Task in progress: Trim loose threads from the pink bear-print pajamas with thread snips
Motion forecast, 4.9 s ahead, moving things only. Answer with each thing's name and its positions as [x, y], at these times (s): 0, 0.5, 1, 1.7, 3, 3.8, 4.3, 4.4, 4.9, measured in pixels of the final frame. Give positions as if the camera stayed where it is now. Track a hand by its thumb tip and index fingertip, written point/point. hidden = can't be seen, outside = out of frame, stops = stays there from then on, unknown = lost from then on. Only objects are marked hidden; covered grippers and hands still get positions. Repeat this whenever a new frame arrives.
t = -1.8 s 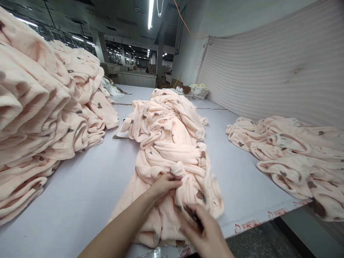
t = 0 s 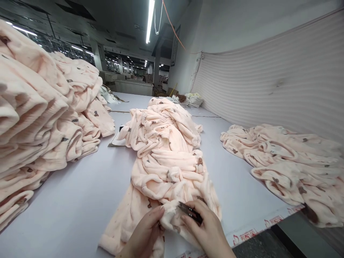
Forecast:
black thread snips: [190, 212] [188, 213] [187, 215] [184, 213] [181, 198] [160, 211] [167, 202] [166, 204] [163, 199]
bundle of pink bear-print pajamas: [168, 166] [167, 167] [168, 167] [167, 167] [165, 167] [162, 167] [163, 163] stops
left hand: [167, 207]/[173, 212] [169, 205]/[173, 217] [170, 202]/[178, 215] [170, 198]/[174, 212] [115, 167]/[116, 169] [125, 227]/[125, 221] [136, 214]/[138, 202] [136, 214]/[138, 201] [143, 204]/[147, 206]
right hand: [185, 213]/[183, 209] [186, 212]/[181, 210] [185, 216]/[181, 211] [183, 211]/[179, 209] [174, 199]/[175, 189] [151, 213]/[148, 213] [173, 205]/[167, 200] [168, 207]/[162, 200] [162, 200]/[159, 197]

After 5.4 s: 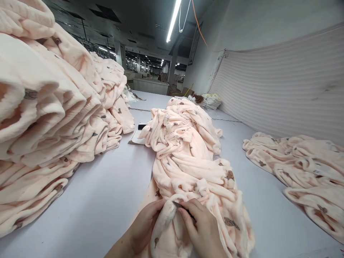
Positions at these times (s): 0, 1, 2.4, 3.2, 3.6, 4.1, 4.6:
black thread snips: [184, 209] [149, 241] [172, 193] [172, 206] [169, 209] [173, 202] [173, 203]
left hand: [169, 201]/[178, 204] [154, 184]/[166, 194] [152, 205]/[163, 206] [151, 200]/[163, 198] [151, 197]/[164, 199] [148, 193]/[165, 195] [147, 193]/[165, 197]
right hand: [183, 210]/[178, 207] [156, 248]/[151, 242] [176, 198]/[172, 195] [169, 206]/[166, 204] [168, 209]/[166, 202] [173, 205]/[169, 201] [172, 207]/[169, 201]

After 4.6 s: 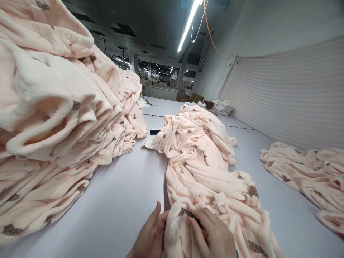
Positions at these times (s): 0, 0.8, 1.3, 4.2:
black thread snips: [191, 216] [183, 225] [200, 212] [200, 206]
left hand: [166, 202]/[184, 209] [174, 214]/[179, 216] [180, 217]/[187, 217] unknown
right hand: [191, 221]/[187, 213] [186, 230]/[181, 217] [191, 214]/[191, 201] [192, 199]/[190, 193]

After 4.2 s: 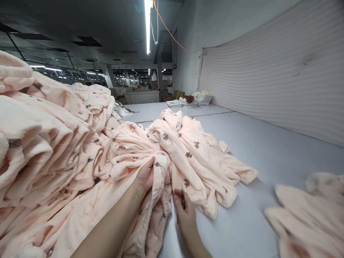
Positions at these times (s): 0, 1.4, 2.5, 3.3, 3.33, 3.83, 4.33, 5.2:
black thread snips: [183, 200] [184, 213] [180, 200] [178, 210] [180, 210] [186, 231] [184, 208] [188, 215]
right hand: [174, 196]/[173, 190] [181, 216]/[177, 206] [182, 200]/[181, 202] [178, 216]/[176, 204] [179, 214]/[177, 202] [174, 227]/[173, 221] [184, 210]/[180, 202] [181, 212]/[180, 208]

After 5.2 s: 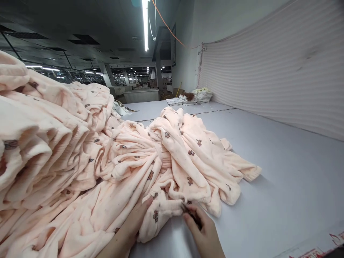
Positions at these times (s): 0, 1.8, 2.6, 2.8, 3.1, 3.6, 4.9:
black thread snips: [192, 214] [227, 197] [235, 201] [246, 203] [218, 187] [217, 192] [254, 209]
bundle of pink bear-print pajamas: [159, 163] [164, 163] [171, 161] [176, 162] [173, 161] [171, 160] [175, 158]
left hand: [153, 193]/[159, 192] [189, 225]/[186, 205] [214, 205]/[208, 198] unknown
right hand: [185, 211]/[183, 208] [218, 193]/[220, 202] [230, 195]/[224, 202] [230, 196]/[228, 187] [220, 188]/[218, 187] [222, 196]/[216, 190] [239, 203]/[234, 198]

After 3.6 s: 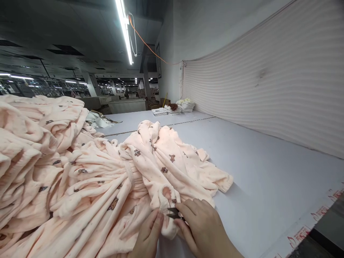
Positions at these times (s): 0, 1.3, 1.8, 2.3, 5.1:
black thread snips: [176, 214] [214, 225] [187, 223] [205, 220] [219, 211]
bundle of pink bear-print pajamas: [134, 181] [135, 179] [150, 160] [134, 174] [137, 174]
left hand: [162, 212]/[162, 208] [152, 228]/[162, 229] unknown
right hand: [181, 217]/[176, 211] [200, 222]/[198, 216] [192, 234]/[185, 216] [198, 215]/[194, 214] [212, 208]/[213, 218]

